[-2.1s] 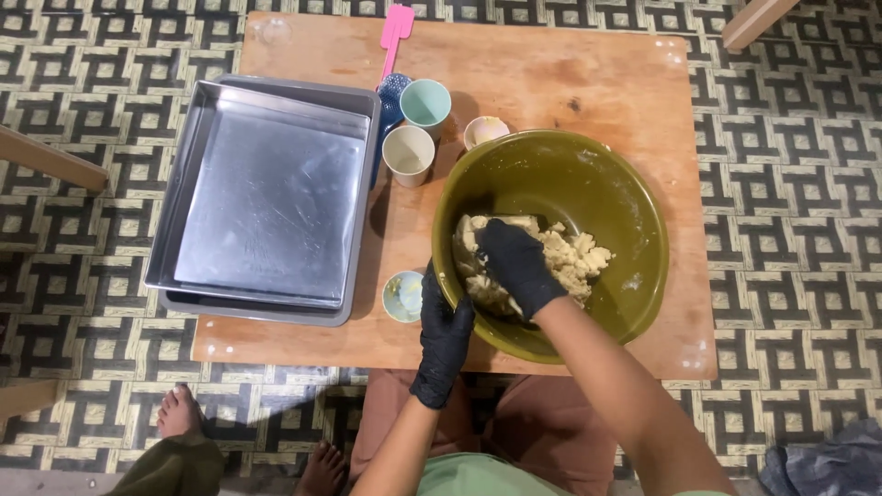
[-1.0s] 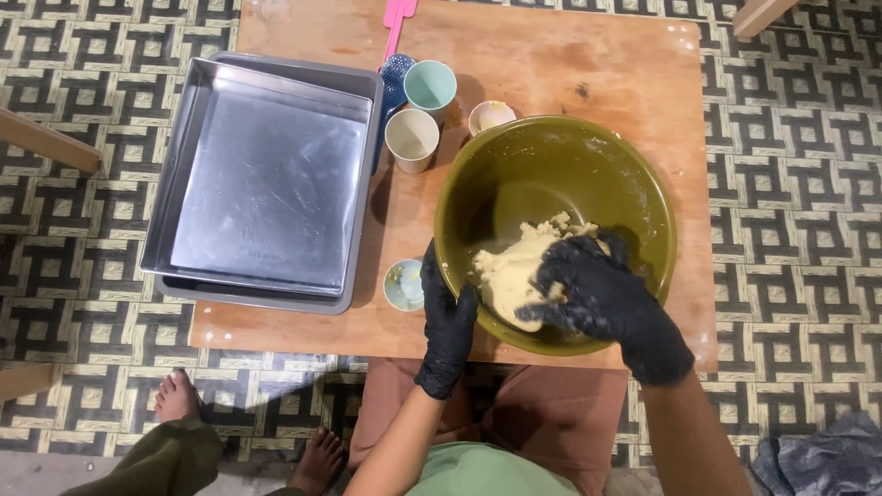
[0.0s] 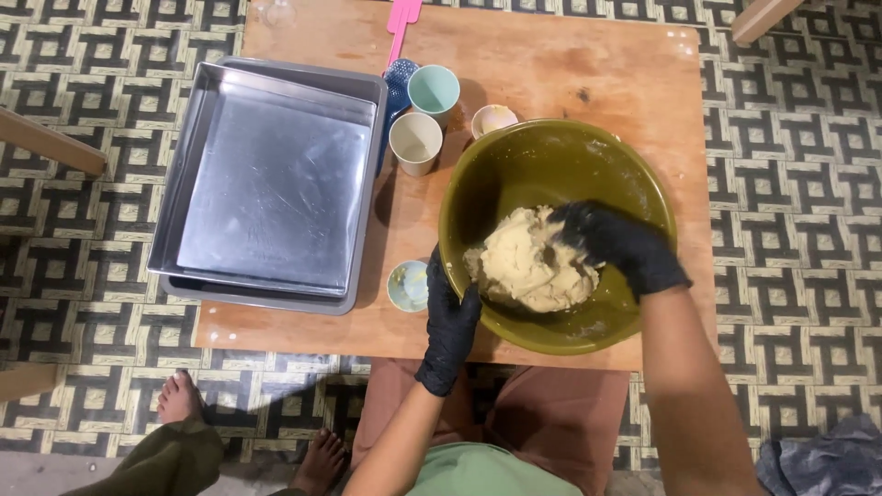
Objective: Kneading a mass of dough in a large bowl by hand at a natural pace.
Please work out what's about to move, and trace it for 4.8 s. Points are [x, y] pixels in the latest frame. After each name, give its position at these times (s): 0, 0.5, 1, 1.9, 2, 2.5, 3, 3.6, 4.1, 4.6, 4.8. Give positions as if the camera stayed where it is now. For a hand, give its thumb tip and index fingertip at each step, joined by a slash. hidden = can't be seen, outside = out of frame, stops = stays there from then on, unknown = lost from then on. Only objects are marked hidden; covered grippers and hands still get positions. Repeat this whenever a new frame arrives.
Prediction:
mass of pale yellow dough: [532, 260] [540, 254] [543, 253] [530, 256] [530, 257] [505, 259] [531, 254] [530, 256] [511, 260] [520, 265] [523, 261]
left hand: [471, 279]/[434, 238] [472, 283]/[435, 241] [472, 283]/[438, 243] [466, 282]/[430, 243] [465, 282]/[430, 241] [466, 287]/[431, 249] [469, 278]/[435, 246] [470, 280]/[436, 242] [470, 288]/[432, 258] [474, 280]/[441, 244] [472, 280]/[440, 244]
right hand: [561, 221]/[547, 219] [509, 317]/[499, 280] [507, 252]/[497, 246] [561, 180]/[556, 184] [556, 185]/[554, 188] [500, 279]/[504, 233] [492, 263]/[483, 226] [550, 223]/[539, 201] [467, 198]/[470, 199] [533, 310]/[533, 273] [545, 321]/[538, 252]

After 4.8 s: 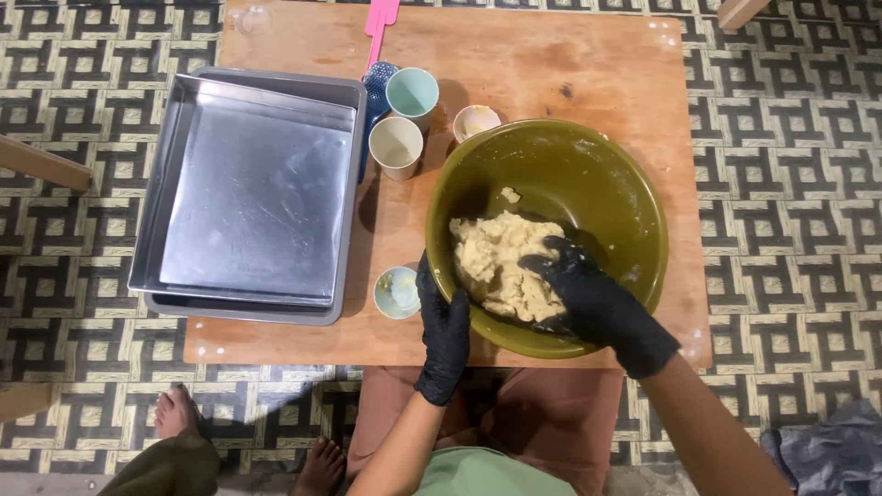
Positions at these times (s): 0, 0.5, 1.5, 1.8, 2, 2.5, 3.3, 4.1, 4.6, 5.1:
large olive-green bowl: [547, 238] [545, 237] [545, 240] [549, 246] [552, 250] [554, 245] [555, 240] [554, 255] [553, 243] [550, 246]
mass of pale yellow dough: [507, 263] [502, 261] [524, 255] [513, 257] [512, 269] [524, 265] [510, 270] [522, 285] [503, 261] [507, 275]
right hand: [531, 323]/[522, 253] [529, 286]/[511, 238] [483, 274]/[454, 232] [477, 247]/[470, 205] [477, 269]/[475, 212] [523, 231]/[531, 185] [476, 232]/[474, 206] [524, 259]/[530, 230] [520, 166]/[495, 159] [462, 234]/[462, 222]

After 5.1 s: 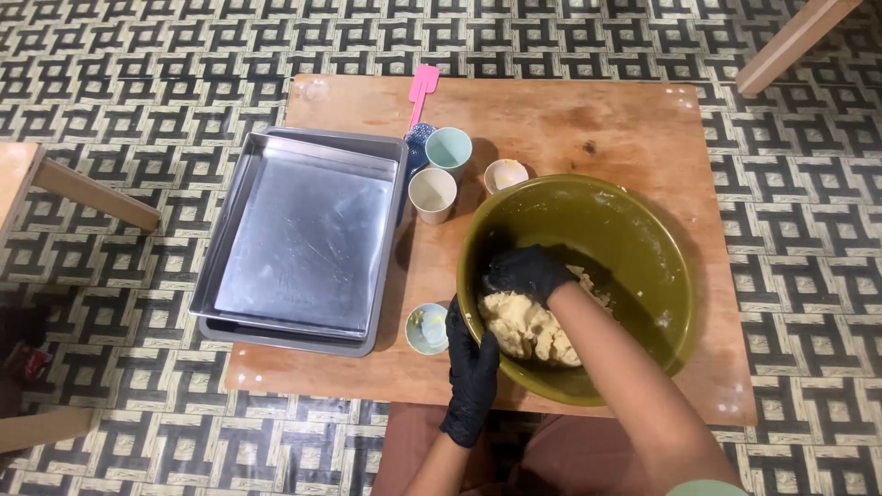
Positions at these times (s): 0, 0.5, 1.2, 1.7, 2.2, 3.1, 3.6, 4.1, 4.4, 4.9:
mass of pale yellow dough: [535, 320] [550, 333] [552, 318] [557, 323] [552, 314] [547, 312] [548, 306] [566, 300] stops
right hand: [491, 279]/[491, 268] [566, 311]/[562, 289] [507, 350]/[512, 317] [574, 319]/[571, 300] [589, 309]/[584, 283] [562, 362]/[522, 285] [524, 274]/[518, 261] [535, 343]/[496, 317] [512, 281]/[507, 278] [501, 276]/[504, 282]

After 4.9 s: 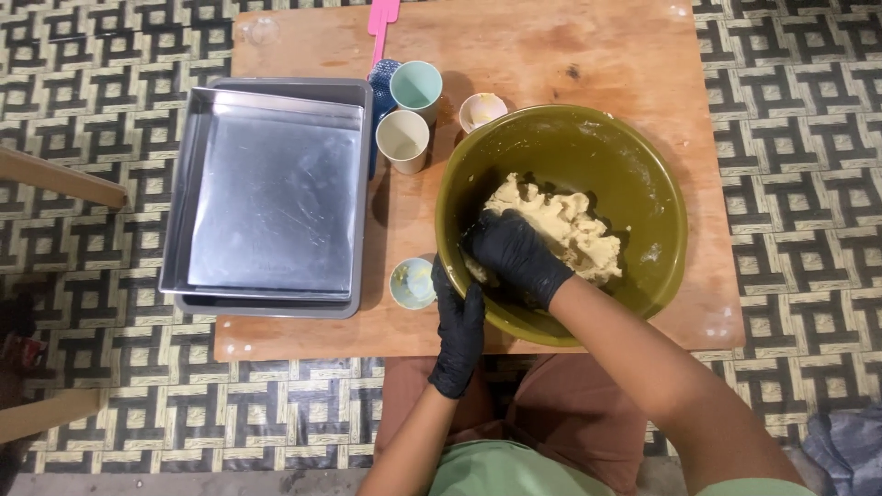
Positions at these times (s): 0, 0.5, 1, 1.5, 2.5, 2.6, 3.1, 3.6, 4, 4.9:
mass of pale yellow dough: [551, 233] [538, 248] [525, 234] [527, 243] [524, 238] [523, 239] [521, 250] [537, 249] [538, 236] [558, 246]
left hand: [467, 281]/[433, 251] [472, 283]/[436, 247] [470, 282]/[436, 249] [472, 281]/[436, 250] [469, 275]/[432, 241] [468, 275]/[431, 240] [471, 278]/[433, 241] [469, 279]/[434, 241] [475, 260]/[437, 227] [475, 276]/[429, 232]
right hand: [482, 220]/[485, 226] [538, 229]/[539, 176] [532, 287]/[522, 189] [518, 206]/[519, 188] [521, 252]/[503, 190] [520, 234]/[512, 188] [534, 258]/[506, 215] [568, 218]/[576, 192] [555, 138]/[531, 126] [503, 239]/[493, 234]

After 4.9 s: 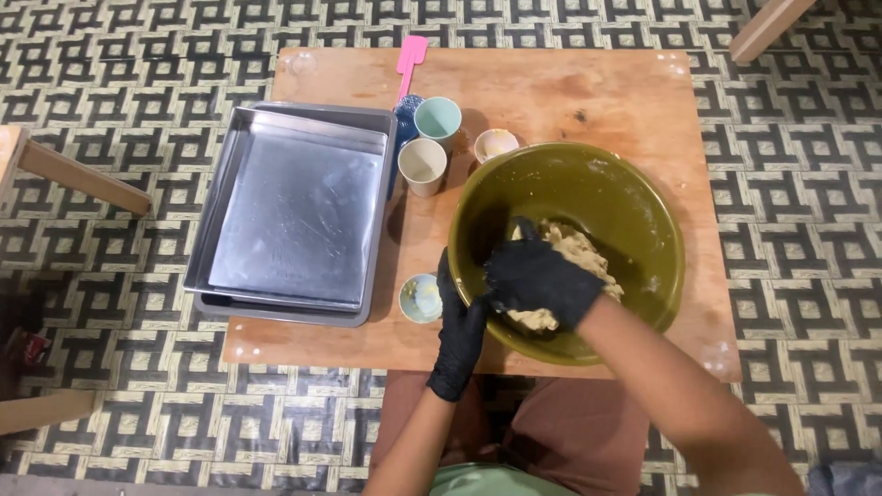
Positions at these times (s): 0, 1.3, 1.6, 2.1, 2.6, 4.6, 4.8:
large olive-green bowl: [566, 254] [564, 255] [562, 253] [565, 246] [563, 257] [564, 268] [563, 271]
mass of pale yellow dough: [558, 273] [555, 272] [552, 278] [546, 270] [540, 273] [531, 293] [539, 305]
right hand: [507, 264]/[497, 259] [520, 318]/[521, 297] [579, 323]/[579, 270] [540, 269]/[528, 224] [519, 249]/[521, 215] [510, 229]/[502, 219] [497, 265]/[494, 251]

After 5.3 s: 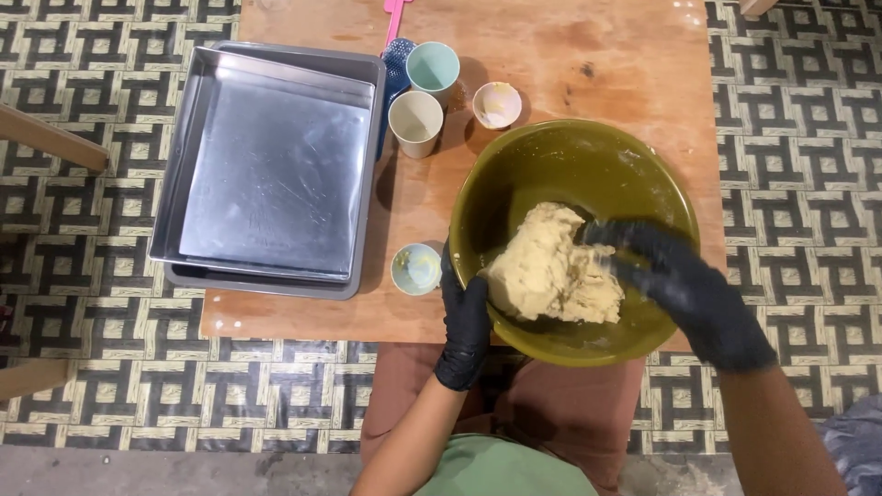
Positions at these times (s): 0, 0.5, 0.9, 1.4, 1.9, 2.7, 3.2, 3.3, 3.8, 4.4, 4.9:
mass of pale yellow dough: [551, 267] [552, 285] [553, 269] [538, 270] [540, 262] [559, 279] [537, 249] [537, 251] [550, 259] [543, 255] [533, 253]
left hand: [477, 281]/[452, 237] [479, 270]/[441, 231] [478, 261]/[444, 239] [473, 267]/[436, 240] [474, 261]/[439, 239] [471, 260]/[444, 231] [469, 266]/[436, 240] [471, 263]/[436, 237] [471, 258]/[438, 236] [477, 261]/[443, 247] [479, 259]/[443, 242]
right hand: [601, 256]/[582, 241] [485, 286]/[485, 255] [511, 312]/[498, 261] [499, 249]/[487, 206] [521, 209]/[514, 190] [577, 333]/[570, 301] [559, 275]/[551, 242] [548, 263]/[539, 230] [586, 217]/[586, 198] [619, 211]/[607, 209] [532, 269]/[523, 235]

